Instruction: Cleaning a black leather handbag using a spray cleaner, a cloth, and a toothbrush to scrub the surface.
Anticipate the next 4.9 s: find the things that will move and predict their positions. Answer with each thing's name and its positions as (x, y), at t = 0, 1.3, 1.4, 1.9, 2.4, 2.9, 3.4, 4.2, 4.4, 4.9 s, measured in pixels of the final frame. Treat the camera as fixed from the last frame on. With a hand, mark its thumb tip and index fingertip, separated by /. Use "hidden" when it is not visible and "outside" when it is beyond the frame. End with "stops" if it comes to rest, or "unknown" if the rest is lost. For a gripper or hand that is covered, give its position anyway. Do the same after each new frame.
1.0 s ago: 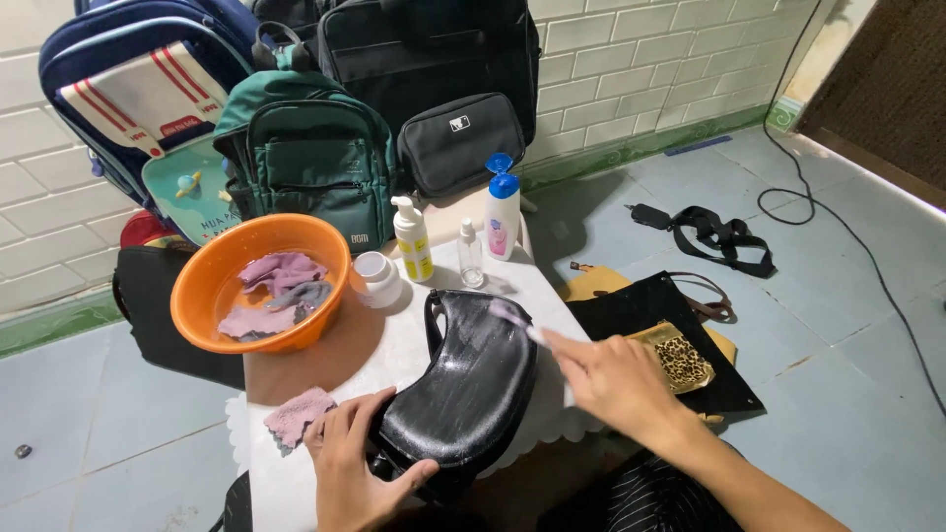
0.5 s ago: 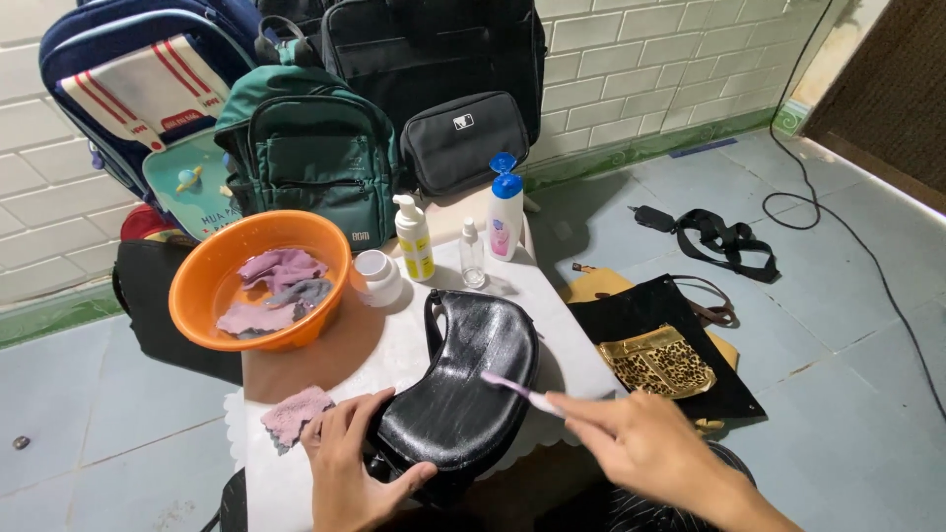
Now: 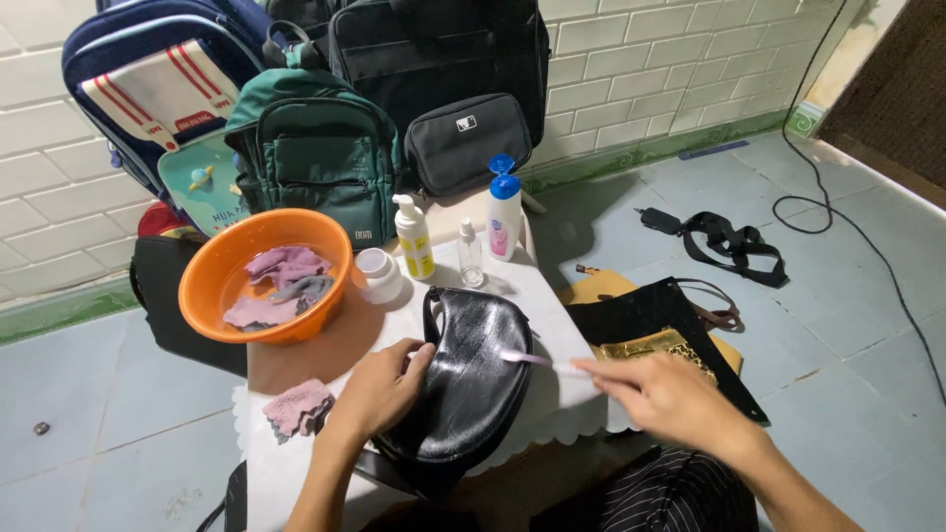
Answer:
purple and white toothbrush: (569, 368) (548, 394) (551, 388) (525, 337) (520, 336) (481, 419) (439, 436) (458, 424) (453, 454) (464, 458)
left hand: (424, 350)/(421, 354) (430, 470)/(380, 387) (433, 472)/(382, 392) (441, 467)/(378, 392) (440, 467)/(376, 393) (440, 464)/(376, 395) (435, 457)/(379, 368) (433, 456)/(388, 385) stops
right hand: (596, 386)/(569, 373) (572, 427)/(557, 408) (580, 423)/(563, 389) (530, 374)/(514, 359) (525, 363)/(509, 351) (524, 433)/(500, 408) (478, 451)/(455, 421) (498, 461)/(476, 429) (501, 474)/(481, 439) (514, 477)/(484, 443)

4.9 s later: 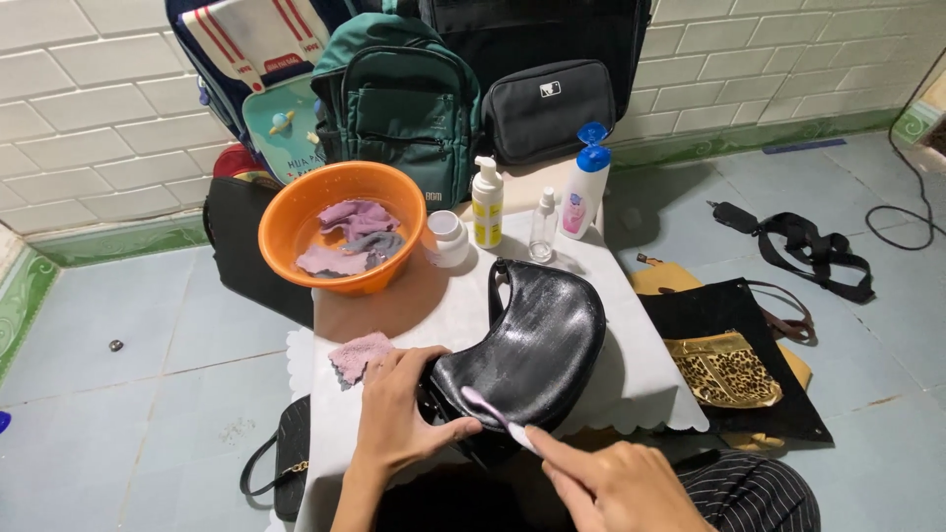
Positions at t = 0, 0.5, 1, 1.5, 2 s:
purple and white toothbrush: (519, 433) (536, 438) (512, 438) (566, 445) (621, 375)
right hand: (570, 460)/(541, 421) (589, 463)/(555, 428) (561, 465)/(534, 425) (619, 470)/(590, 428) (651, 426)/(625, 388)

